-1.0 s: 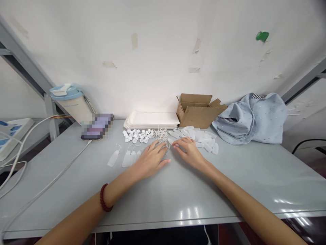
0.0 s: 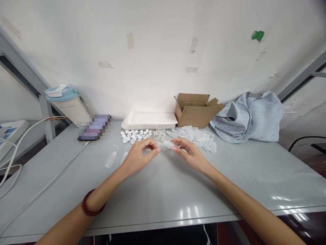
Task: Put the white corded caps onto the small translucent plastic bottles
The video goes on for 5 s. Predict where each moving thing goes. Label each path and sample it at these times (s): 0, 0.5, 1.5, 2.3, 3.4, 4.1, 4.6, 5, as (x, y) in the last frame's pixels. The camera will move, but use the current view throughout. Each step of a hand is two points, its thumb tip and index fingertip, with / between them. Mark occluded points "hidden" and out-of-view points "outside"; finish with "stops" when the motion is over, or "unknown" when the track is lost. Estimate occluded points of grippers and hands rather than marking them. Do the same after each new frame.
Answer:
small translucent plastic bottle: (170, 145) (166, 154) (169, 157) (169, 160) (141, 161) hidden hidden hidden
white corded cap: (158, 148) (160, 150) (165, 153) (169, 152) (142, 153) hidden hidden hidden
left hand: (159, 148)/(157, 152) (161, 151)/(159, 152) (168, 157)/(166, 157) (169, 166)/(174, 152) (141, 169)/(146, 157) (167, 160)/(164, 151) (163, 152)/(163, 145) (156, 145)/(155, 146)
right hand: (173, 147)/(170, 143) (170, 156)/(166, 154) (168, 159)/(165, 154) (172, 153)/(162, 149) (170, 154)/(168, 153) (169, 147)/(169, 140) (171, 145)/(168, 143) (172, 146)/(170, 145)

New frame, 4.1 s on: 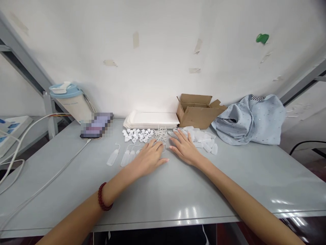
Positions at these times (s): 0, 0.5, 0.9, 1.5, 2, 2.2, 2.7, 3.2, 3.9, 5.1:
small translucent plastic bottle: hidden hidden hidden (172, 145) (167, 149) (167, 150) (169, 153) (170, 152) (171, 157) (149, 159)
white corded cap: hidden hidden (157, 144) (161, 146) (160, 147) (160, 147) (165, 149) (167, 146) (170, 150) (150, 151)
left hand: (168, 160)/(165, 151) (165, 151)/(164, 145) (158, 144)/(157, 145) (161, 145)/(160, 144) (160, 144)/(160, 146) (161, 146)/(161, 147) (167, 149)/(166, 150) (167, 152)/(168, 156) (172, 163)/(175, 151) (150, 166)/(154, 156)
right hand: (170, 147)/(170, 140) (172, 145)/(170, 142) (173, 146)/(171, 145) (177, 149)/(172, 141) (173, 155)/(168, 148) (172, 157)/(168, 149) (171, 160)/(165, 146) (171, 157)/(166, 148) (173, 153)/(164, 153) (175, 148)/(172, 140)

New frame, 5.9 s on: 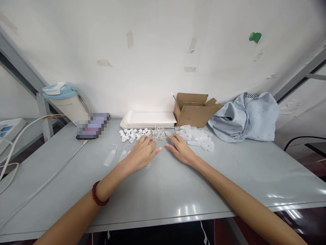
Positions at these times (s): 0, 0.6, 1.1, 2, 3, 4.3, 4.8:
small translucent plastic bottle: hidden (174, 137) (170, 139) (169, 145) (168, 146) stops
white corded cap: hidden (153, 133) (155, 136) (154, 141) (156, 142) (156, 144) (158, 141)
left hand: (160, 148)/(157, 147) (153, 134)/(156, 134) (150, 132)/(157, 135) (144, 132)/(154, 137) (146, 133)/(155, 140) (146, 134)/(155, 141) (151, 137)/(158, 140)
right hand: (168, 145)/(167, 138) (176, 141)/(181, 144) (174, 144)/(171, 138) (172, 150)/(167, 142) (171, 153)/(166, 137) (171, 154)/(167, 138) (171, 155)/(164, 142)

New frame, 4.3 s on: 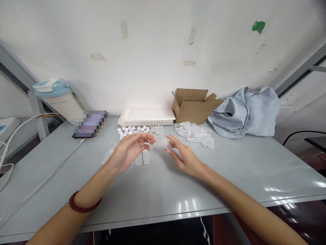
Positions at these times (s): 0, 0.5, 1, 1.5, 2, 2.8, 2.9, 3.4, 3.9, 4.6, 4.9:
small translucent plastic bottle: (168, 145) (167, 146) (164, 152) (166, 152) (166, 156) (151, 157) (150, 158) (148, 156) stops
white corded cap: (154, 142) (157, 139) (161, 144) (164, 142) (167, 147) (152, 149) hidden hidden hidden (148, 148) (148, 148)
left hand: (144, 132)/(153, 139) (149, 135)/(156, 138) (162, 148)/(162, 149) (163, 154)/(165, 145) (168, 162)/(171, 147) (155, 166)/(157, 152) (154, 165)/(156, 152) (150, 163)/(154, 152) (147, 163)/(152, 152) (150, 130)/(153, 130) (152, 128)/(153, 131)
right hand: (170, 152)/(165, 136) (170, 152)/(163, 140) (166, 157)/(160, 145) (169, 151)/(161, 144) (167, 154)/(159, 151) (171, 145)/(169, 142) (171, 145)/(169, 143) (172, 144)/(170, 142) (177, 139)/(175, 138) (186, 138)/(181, 137) (187, 137)/(182, 135)

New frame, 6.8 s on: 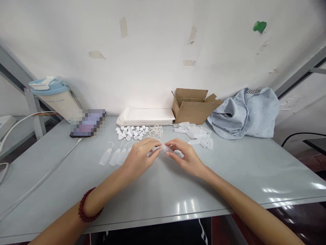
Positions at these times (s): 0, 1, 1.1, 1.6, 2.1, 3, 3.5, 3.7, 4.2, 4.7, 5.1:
small translucent plastic bottle: (167, 149) (169, 145) (170, 144) (168, 145) (170, 151) (166, 154) (155, 155) (152, 156) stops
small translucent plastic bottle: hidden (160, 189) (155, 194) (136, 138) hidden hidden hidden hidden hidden hidden hidden
white corded cap: (162, 146) (167, 141) (168, 140) (167, 140) (166, 144) (167, 146) (155, 146) (152, 147) stops
left hand: (161, 148)/(164, 149) (160, 188)/(160, 174) (151, 199)/(155, 191) (139, 138)/(138, 135) (145, 137)/(149, 135) (166, 159)/(170, 147) (155, 161)/(158, 149) (151, 162)/(154, 151) (148, 161)/(154, 152) (151, 143)/(152, 140) (153, 140)/(156, 136)
right hand: (167, 153)/(165, 147) (171, 147)/(167, 142) (171, 146)/(168, 141) (171, 145)/(167, 142) (170, 146)/(165, 144) (164, 155)/(160, 150) (164, 155)/(161, 151) (163, 154)/(161, 151) (163, 154)/(161, 152) (165, 152)/(163, 150) (168, 149)/(164, 146)

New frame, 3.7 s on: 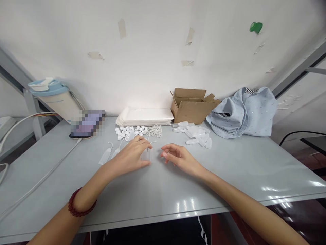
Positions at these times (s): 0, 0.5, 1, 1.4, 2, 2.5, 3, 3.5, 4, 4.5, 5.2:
small translucent plastic bottle: hidden hidden hidden hidden (133, 136) (134, 136) (166, 147) (167, 159) (166, 158) (166, 156) (164, 151)
left hand: (150, 161)/(153, 150) (147, 160)/(153, 151) (150, 142)/(152, 140) (153, 140)/(156, 136) (136, 137)/(132, 135) (134, 137)/(133, 133) (165, 153)/(167, 145) (160, 148)/(163, 146) (163, 151)/(163, 152) (165, 151)/(165, 152) (159, 144)/(161, 148)
right hand: (162, 154)/(161, 151) (162, 154)/(160, 152) (164, 151)/(162, 150) (167, 149)/(164, 145) (168, 148)/(165, 146) (167, 149)/(164, 147) (167, 147)/(159, 147) (161, 156)/(163, 159) (161, 158)/(164, 160) (160, 159)/(166, 156) (164, 157)/(162, 148)

